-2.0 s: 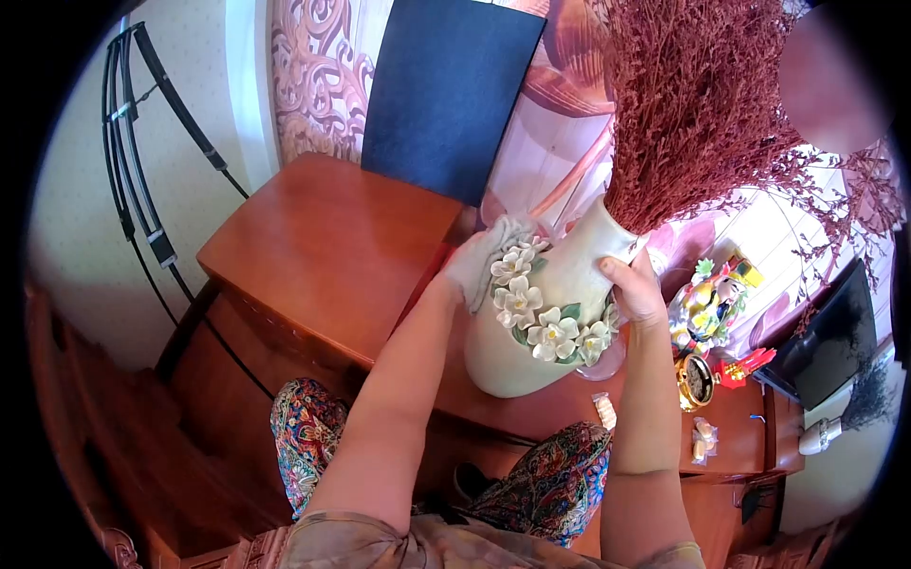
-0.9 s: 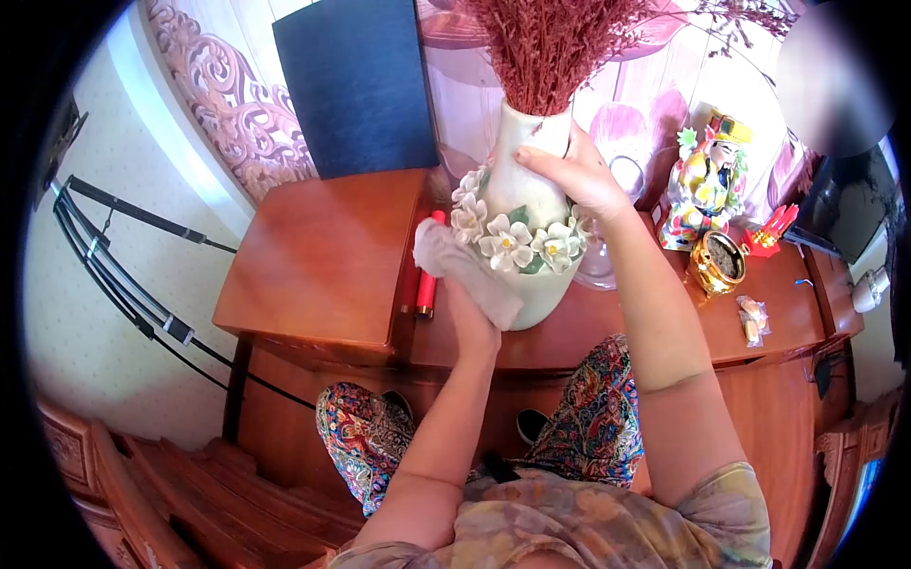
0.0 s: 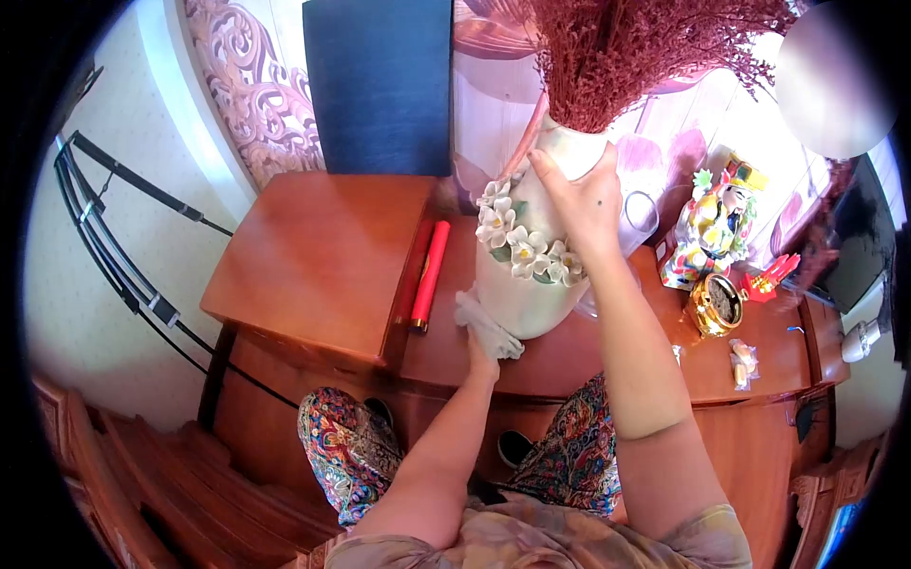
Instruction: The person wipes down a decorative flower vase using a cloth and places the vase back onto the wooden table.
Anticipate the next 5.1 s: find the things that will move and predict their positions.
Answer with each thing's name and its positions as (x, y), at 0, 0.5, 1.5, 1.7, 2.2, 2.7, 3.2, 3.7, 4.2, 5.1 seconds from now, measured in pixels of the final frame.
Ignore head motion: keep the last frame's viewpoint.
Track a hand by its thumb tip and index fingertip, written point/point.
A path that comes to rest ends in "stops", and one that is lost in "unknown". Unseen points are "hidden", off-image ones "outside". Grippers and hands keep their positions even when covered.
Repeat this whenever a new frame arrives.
gray cloth with pink stripe: (487, 327) (470, 252) (484, 284) (482, 316) (478, 340) (452, 361) (468, 398) (496, 418) (529, 385) (531, 377)
left hand: (474, 312)/(476, 306) (489, 256)/(480, 242) (479, 284)/(467, 265) (483, 315)/(472, 298) (467, 334)/(462, 313) (423, 356)/(440, 334) (446, 392)/(461, 360) (499, 392)/(505, 366) (542, 366)/(547, 347) (535, 374)/(532, 349)
right hand: (537, 158)/(587, 146) (536, 158)/(587, 139) (534, 158)/(586, 143) (532, 157)/(585, 142) (535, 159)/(586, 144) (598, 200)/(631, 179) (496, 373)/(497, 357) (671, 456)/(671, 452) outside outside

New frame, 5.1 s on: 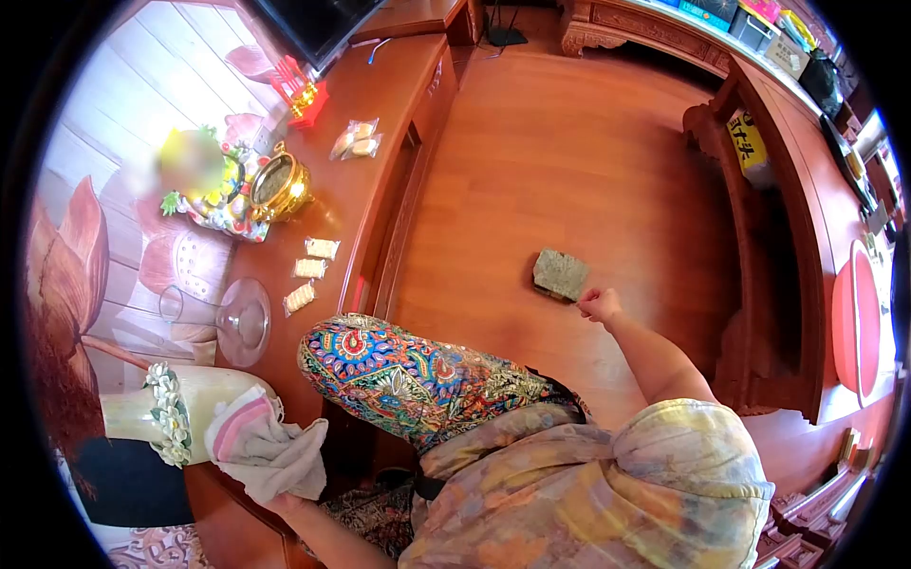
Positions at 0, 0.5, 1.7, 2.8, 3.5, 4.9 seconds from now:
gray cloth with pink stripe: (266, 448) (264, 430) (274, 437) (168, 370) (198, 385) (224, 375)
left hand: (255, 453)/(248, 442) (242, 437)/(237, 425) (257, 468)/(252, 453) (144, 443)/(135, 446) (126, 404)/(117, 407) (123, 407)/(119, 413)
right hand: (580, 306)/(583, 306) (588, 303)/(590, 302) (550, 314)/(548, 308) (154, 365)/(150, 338) (213, 412)/(202, 387) (240, 399)/(230, 376)

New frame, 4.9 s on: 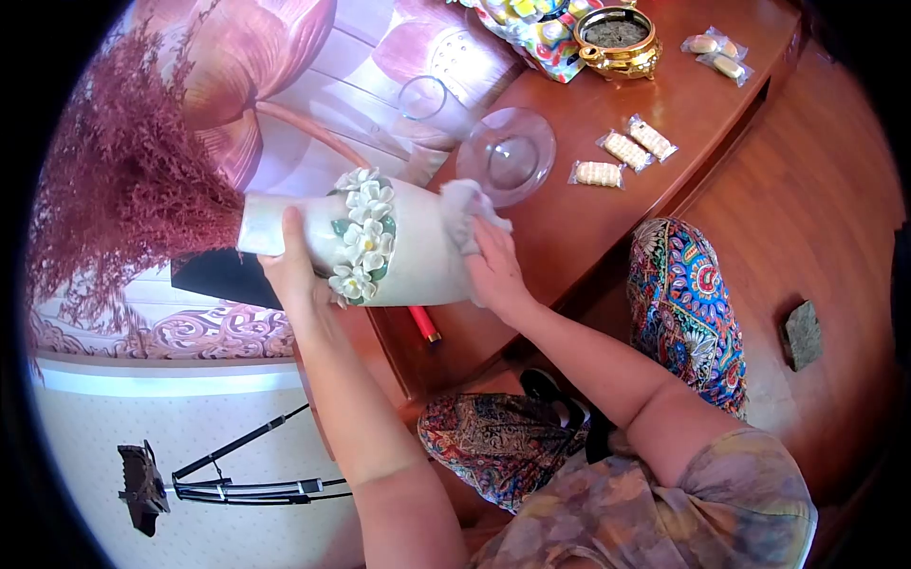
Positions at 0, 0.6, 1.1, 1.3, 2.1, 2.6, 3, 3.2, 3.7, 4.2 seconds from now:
gray cloth with pink stripe: (467, 216) (492, 247) (498, 252) (492, 248) (499, 239) (497, 240) (485, 255) (484, 245) (483, 243) (485, 236)
left hand: (288, 210)/(276, 210) (278, 236)/(274, 226) stops
right hand: (474, 255)/(474, 220) (493, 247)/(487, 233) (503, 264)/(496, 241) (495, 260)/(488, 234) (500, 260)/(495, 236) (502, 264)/(493, 240) (489, 274)/(476, 239) (489, 262)/(474, 228) (486, 262)/(468, 235) (486, 252)/(472, 230)

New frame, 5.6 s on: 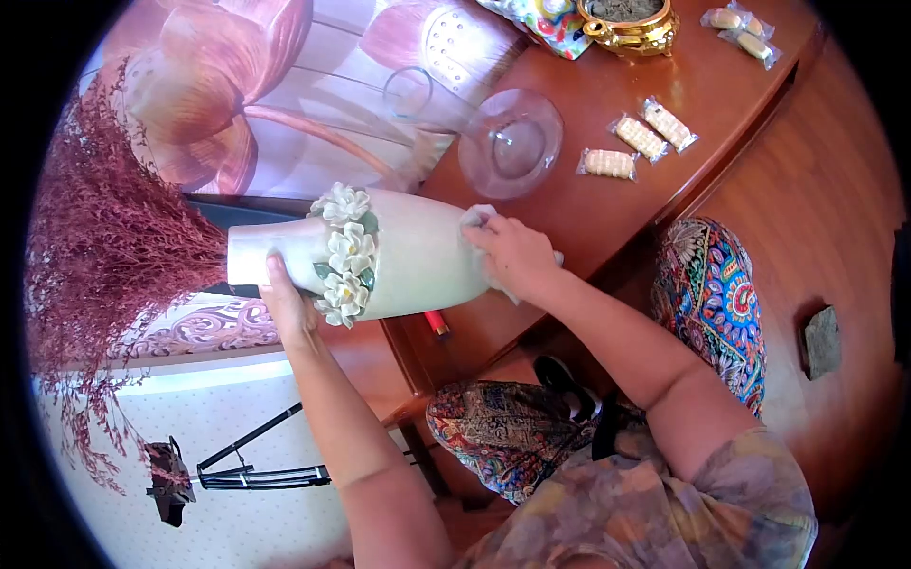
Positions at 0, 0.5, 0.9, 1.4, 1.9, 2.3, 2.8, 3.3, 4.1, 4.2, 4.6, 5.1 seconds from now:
white ceramic vase with dried red flowers: (350, 256) (348, 256) (347, 254) (328, 274) (299, 320) (301, 327) (299, 348) (287, 360) (309, 336) (313, 324) (293, 339) (223, 364)
gray cloth with pink stripe: (483, 239) (491, 241) (449, 213) (458, 209) (513, 249) stops
left hand: (267, 254)/(271, 242) (262, 258)/(272, 244) (269, 266)/(276, 241) (277, 264)/(273, 245) (267, 269)/(263, 243) (271, 267)/(263, 241) (263, 289)/(252, 256) (353, 351)/(352, 329) (389, 326)/(408, 309) (393, 326)/(414, 309) (408, 324)/(443, 309) (352, 364)/(369, 336)
right hand: (487, 257)/(471, 243) (491, 229)/(477, 208) (436, 198)/(425, 186) (452, 219)/(438, 196) (497, 253)/(484, 223) unknown

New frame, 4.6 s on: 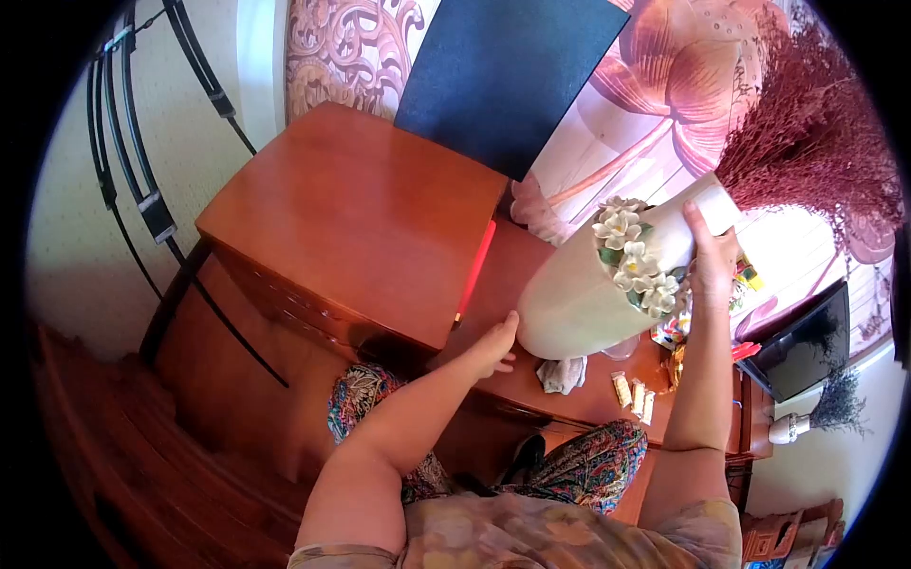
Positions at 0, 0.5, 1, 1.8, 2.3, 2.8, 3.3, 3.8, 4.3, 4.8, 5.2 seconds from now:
white ceramic vase with dried red flowers: (632, 263) (652, 154) (466, 41) (406, 45) (413, 48) (415, 60) (412, 63) (398, 48) (376, 30) (368, 22) (366, 20)
left hand: (515, 311)/(508, 326) (491, 271)/(518, 282) (396, 213)/(389, 199) (378, 213)/(364, 193) (361, 215)/(333, 208) (402, 193)/(331, 153) (412, 191)/(339, 144) (398, 165)/(331, 125) (379, 130)/(322, 99) (371, 112)/(317, 89) (365, 107)/(318, 83)
right hand: (690, 204)/(701, 198) (724, 57)/(724, 65) outside outside outside (397, 212)/(446, 174) (389, 204)/(442, 161) (378, 175)/(429, 137) (362, 139)/(408, 108) (353, 126)/(398, 99) (348, 121)/(396, 98)

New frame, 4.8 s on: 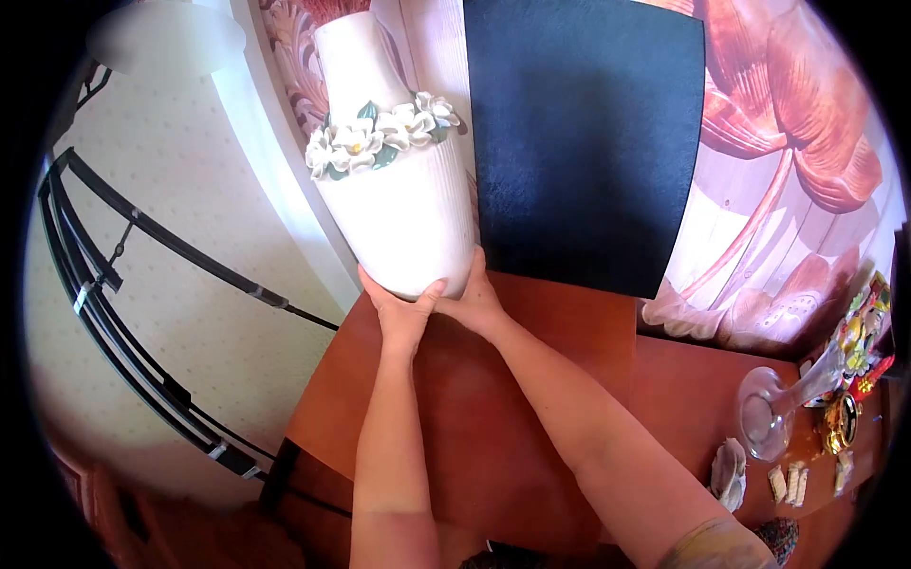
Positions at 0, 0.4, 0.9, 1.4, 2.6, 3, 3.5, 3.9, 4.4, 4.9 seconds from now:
gray cloth with pink stripe: (729, 474) (729, 474) (729, 474) (729, 474) (714, 506) (649, 565) outside outside outside (707, 519)
left hand: (443, 283)/(366, 263) (433, 276)/(365, 253) (429, 283)/(350, 263) (435, 435)/(401, 402) outside outside/(623, 558) outside/(612, 567) outside outside (711, 493)/(710, 479)
right hand: (428, 302)/(472, 243) (419, 295)/(469, 241) (475, 352)/(497, 307) (774, 457)/(772, 442) (755, 517)/(734, 498) outside/(701, 547) outside/(742, 557) outside outside outside

